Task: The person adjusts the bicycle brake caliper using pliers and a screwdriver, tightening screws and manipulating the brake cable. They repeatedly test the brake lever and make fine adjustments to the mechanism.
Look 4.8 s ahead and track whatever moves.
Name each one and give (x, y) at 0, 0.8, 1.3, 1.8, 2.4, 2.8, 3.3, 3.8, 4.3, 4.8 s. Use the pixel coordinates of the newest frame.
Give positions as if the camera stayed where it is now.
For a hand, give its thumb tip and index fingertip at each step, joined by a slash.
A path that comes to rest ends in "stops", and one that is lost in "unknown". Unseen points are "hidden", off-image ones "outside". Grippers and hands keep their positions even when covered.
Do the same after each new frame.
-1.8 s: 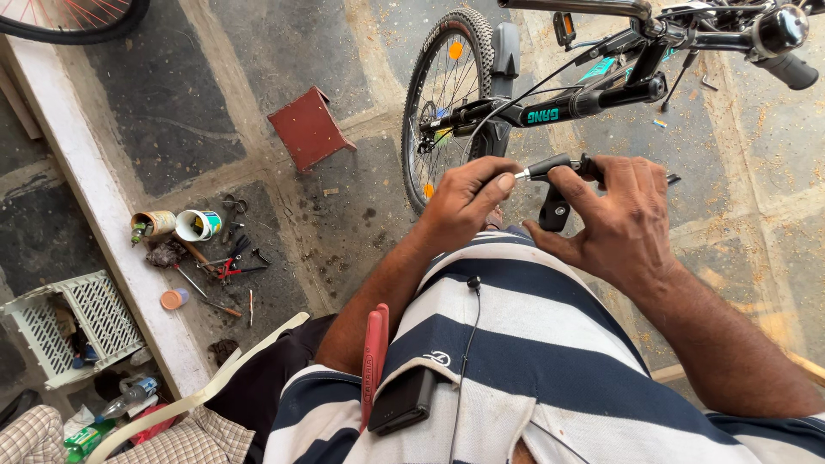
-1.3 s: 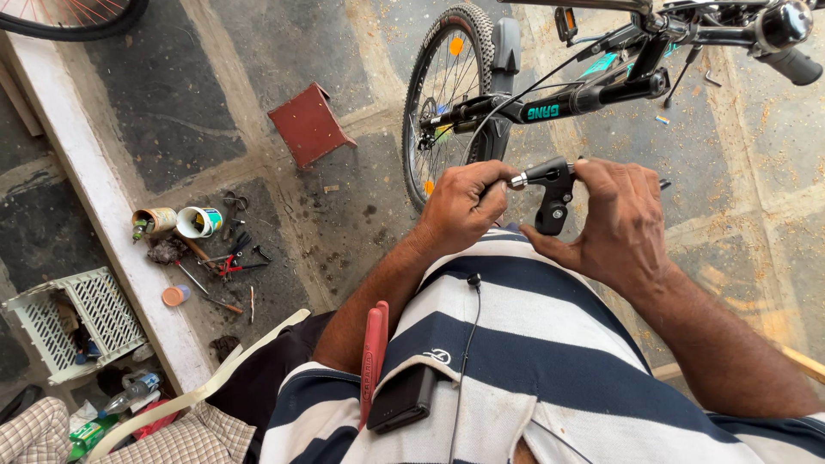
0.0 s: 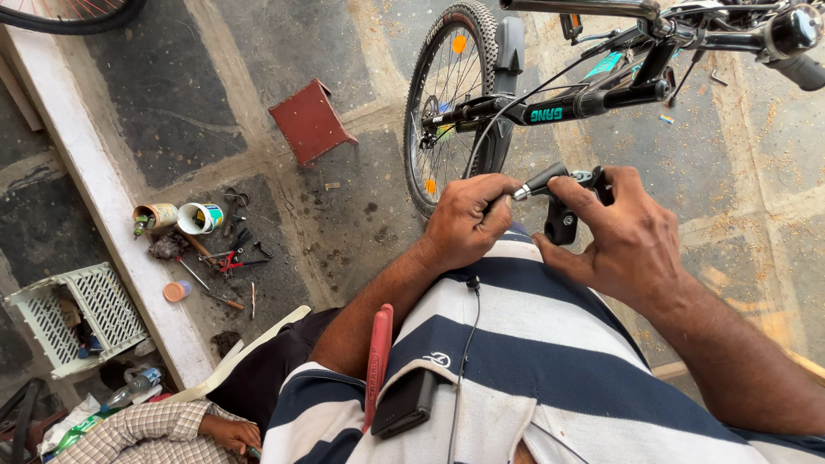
black brake lever: (563, 191) (551, 193) (543, 198) (528, 209) (551, 213) (549, 216) (550, 217) (555, 201) (528, 185) (419, 129)
gray brake cable: (481, 139) (485, 136) (481, 131) (468, 135) (455, 136) (453, 136) (455, 139) (452, 135) (492, 103) (489, 107)
left hand: (506, 201)/(520, 189) (499, 199)/(516, 195) (499, 196)/(516, 194) (490, 208)/(505, 201) (522, 205)/(534, 193) (540, 206)/(536, 194) (537, 200)/(536, 203) (538, 192)/(538, 189) (505, 193)/(507, 165) (383, 179)/(382, 164)
right hand: (539, 245)/(549, 182) (526, 247)/(547, 184) (525, 251)/(544, 189) (529, 252)/(547, 199) (545, 256)/(565, 200) (550, 261)/(569, 198) (553, 260)/(568, 200) (556, 242)/(599, 178) (555, 219)/(512, 159) (414, 198)/(396, 151)

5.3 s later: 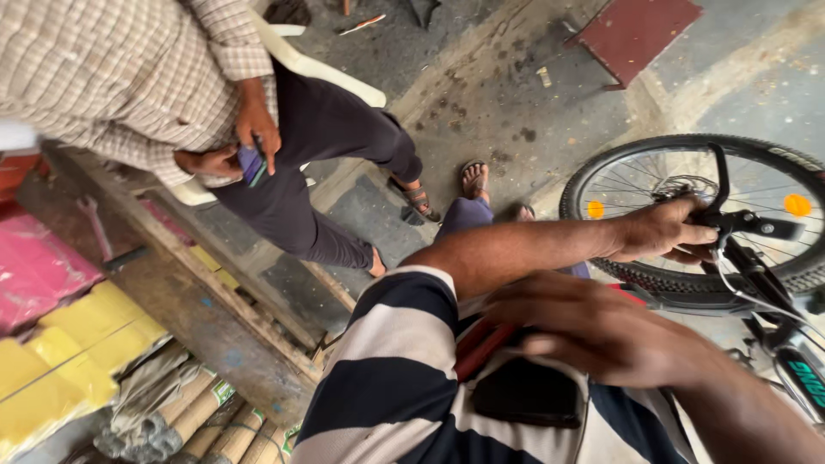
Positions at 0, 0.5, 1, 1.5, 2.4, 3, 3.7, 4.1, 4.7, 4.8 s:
black brake lever: (724, 219) (698, 210) (629, 231) (677, 215) (626, 214) stops
red-handled pliers: (480, 348) (561, 223) (574, 78) (482, 14) stops
wooden-handled screwdriver: (346, 6) (346, 6) (346, 6) (346, 6) (346, 6) (345, 7) (582, 137) (649, 249) (707, 243) (705, 244)
gray brake cable: (737, 291) (737, 291) (737, 291) (737, 291) (737, 291) (737, 291) (737, 291) (737, 291) (737, 291) (720, 280)
left hand: (728, 233)/(729, 223) (730, 209)/(736, 202) (657, 189)/(661, 187) (686, 184)/(685, 182) (422, 7)/outside (373, 12)/outside (554, 122)/(572, 119) (479, 122)/(474, 118) (456, 199)/(447, 192) (454, 215)/(445, 207)
right hand: (546, 353)/(515, 319) (613, 223)/(605, 208) (591, 24)/(594, 33) (701, 129)/(733, 117) (571, 207)/(579, 214) (543, 208)/(547, 215) (568, 131)/(563, 127) (652, 247)/(655, 240) (696, 237)/(704, 237) (695, 237)/(698, 239)

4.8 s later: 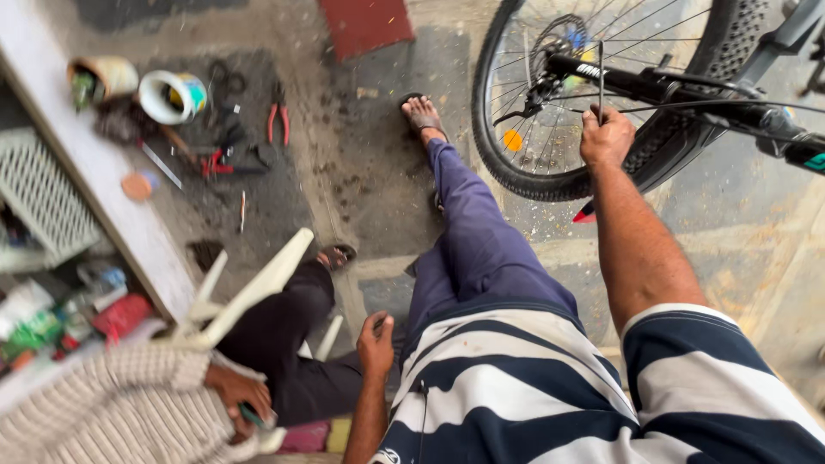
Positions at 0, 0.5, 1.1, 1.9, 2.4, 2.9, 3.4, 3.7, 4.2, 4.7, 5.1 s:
black brake lever: (528, 110) (528, 110) (496, 228) (530, 229) (517, 241) (530, 237) (539, 227) (547, 223) (549, 210) (537, 192) (528, 198)
wooden-handled screwdriver: (601, 93) (604, 157) (752, 288) (733, 370) (697, 437) (718, 424) (778, 402) (756, 378) (744, 371) (775, 390) (765, 365)
gray brake cable: (651, 108) (656, 126) (723, 150) (759, 253) (753, 322) (779, 300) (805, 307) (798, 298) outside outside outside
left hand: (391, 308)/(385, 302) (477, 294)/(456, 273) (547, 318)/(525, 300) outside outside/(548, 416) outside/(614, 416) outside/(650, 406) outside/(664, 410) outside/(654, 377) (696, 427)/(638, 358) (678, 424)/(638, 366)
right hand: (585, 98)/(592, 92) (580, 180)/(576, 173) (711, 303)/(691, 292) (686, 397)/(658, 376) (667, 436)/(647, 425) (709, 404)/(688, 404) (727, 401)/(718, 394) (724, 388)/(717, 365) (722, 384)/(730, 368) (738, 395)/(751, 377) (721, 387)/(725, 368)

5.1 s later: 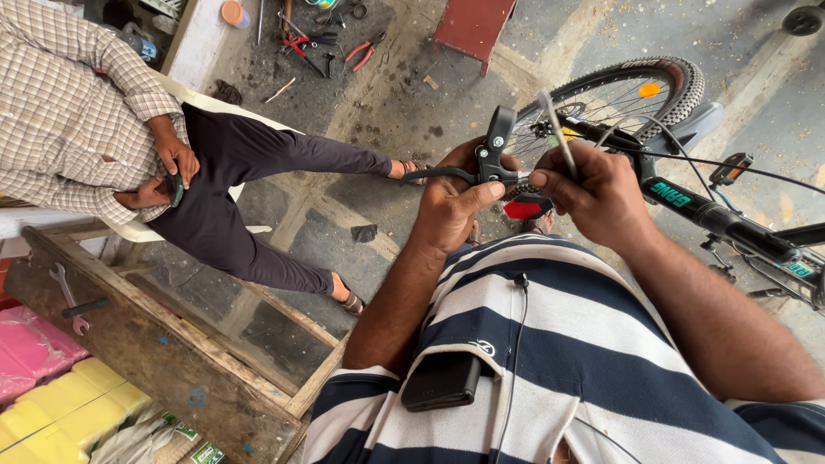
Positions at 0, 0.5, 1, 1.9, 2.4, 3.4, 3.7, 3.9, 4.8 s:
black brake lever: (490, 157) (487, 146) (482, 141) (483, 136) (505, 137) (503, 143) (504, 143) (501, 143) (510, 147)
wooden-handled screwdriver: (563, 148) (563, 151) (544, 163) (641, 164) (699, 213) (619, 240) (596, 258) (581, 251) (572, 286)
gray brake cable: (608, 133) (605, 138) (584, 146) (520, 181) stops
left hand: (497, 190)/(498, 143) (508, 184)/(501, 145) (510, 176)/(459, 120) (507, 170)/(468, 118) (526, 177)/(498, 126) (519, 179)/(488, 129) (521, 180)/(493, 133) (522, 182)/(497, 131) (529, 186)/(502, 136)
right hand: (534, 177)/(542, 177) (531, 181)/(538, 174) (526, 186)/(537, 174) (643, 207)/(642, 178) (655, 222)/(633, 214) (552, 211)/(570, 210) (541, 219)/(549, 220) (542, 218)/(553, 221) (539, 235)/(542, 239)

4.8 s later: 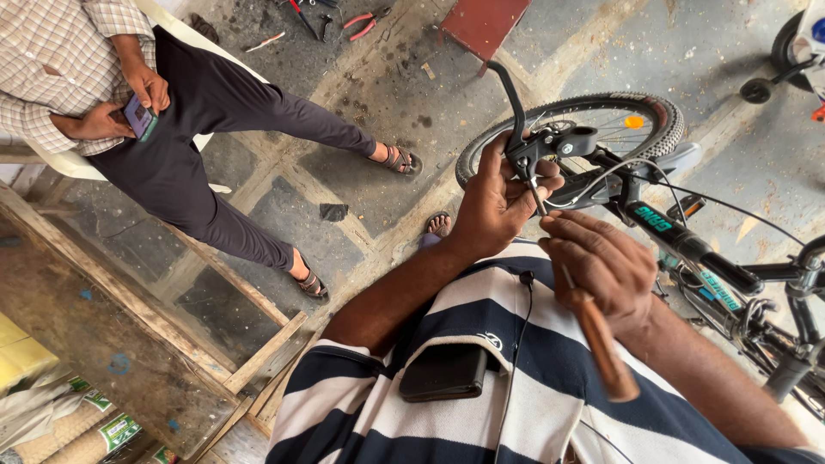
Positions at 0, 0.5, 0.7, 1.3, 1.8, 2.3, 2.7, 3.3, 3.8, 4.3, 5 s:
black brake lever: (528, 147) (524, 150) (527, 152) (528, 153) (526, 152) (534, 151) (526, 151) (519, 147) (522, 152) (498, 147) (492, 149)
wooden-handled screwdriver: (576, 294) (634, 270) (621, 268) (618, 265) (624, 269) (591, 277) (629, 271) (658, 257) (597, 277) (654, 265) (549, 164)
left hand: (538, 190)/(523, 134) (539, 195)/(522, 141) (542, 197)/(523, 142) (541, 199)/(524, 141) (542, 197)/(522, 140) (544, 202)/(527, 144) (538, 197)/(517, 139) (535, 194)/(519, 130) (526, 197)/(521, 137) (491, 164)/(493, 143) (492, 167)/(481, 150)
right hand: (550, 239)/(554, 243) (569, 221)/(587, 226) (565, 220)/(582, 225) (560, 218)/(576, 224) (562, 220)/(579, 223) (561, 208)/(572, 216) (567, 217)/(588, 223) (590, 212)/(608, 215) (546, 224)/(564, 229) (586, 217)/(607, 220) (535, 194)/(535, 185)

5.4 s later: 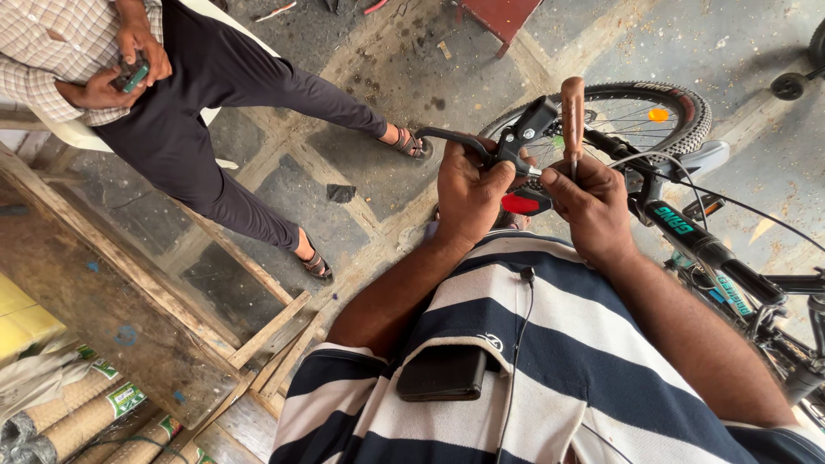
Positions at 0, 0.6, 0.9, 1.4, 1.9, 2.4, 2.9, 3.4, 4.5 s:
black brake lever: (511, 144) (501, 146) (494, 145) (490, 140) (492, 142) (497, 144) (488, 133) (493, 136) (498, 136)
wooden-handled screwdriver: (572, 148) (560, 155) (670, 149) (618, 238) (591, 247) (586, 235) (585, 277) (639, 235) (551, 125)
gray brake cable: (623, 159) (623, 162) (607, 158) (583, 153) (583, 153) (583, 153) (583, 153) (583, 153) (594, 140)
left hand: (509, 163)/(495, 143) (497, 161)/(500, 141) (498, 155)/(496, 141) (495, 151)/(495, 141) (499, 153)/(496, 138) (504, 154)/(500, 143) (495, 143)/(494, 132) (498, 147)/(497, 137) (507, 142)/(499, 133)
right hand: (546, 175)/(546, 182) (534, 181)/(534, 190) (636, 161)/(620, 155) (566, 210)/(565, 204) (540, 218)/(542, 211) (542, 207)/(538, 202) (543, 193)/(538, 198) (564, 193)/(563, 191) (533, 153)/(533, 169)

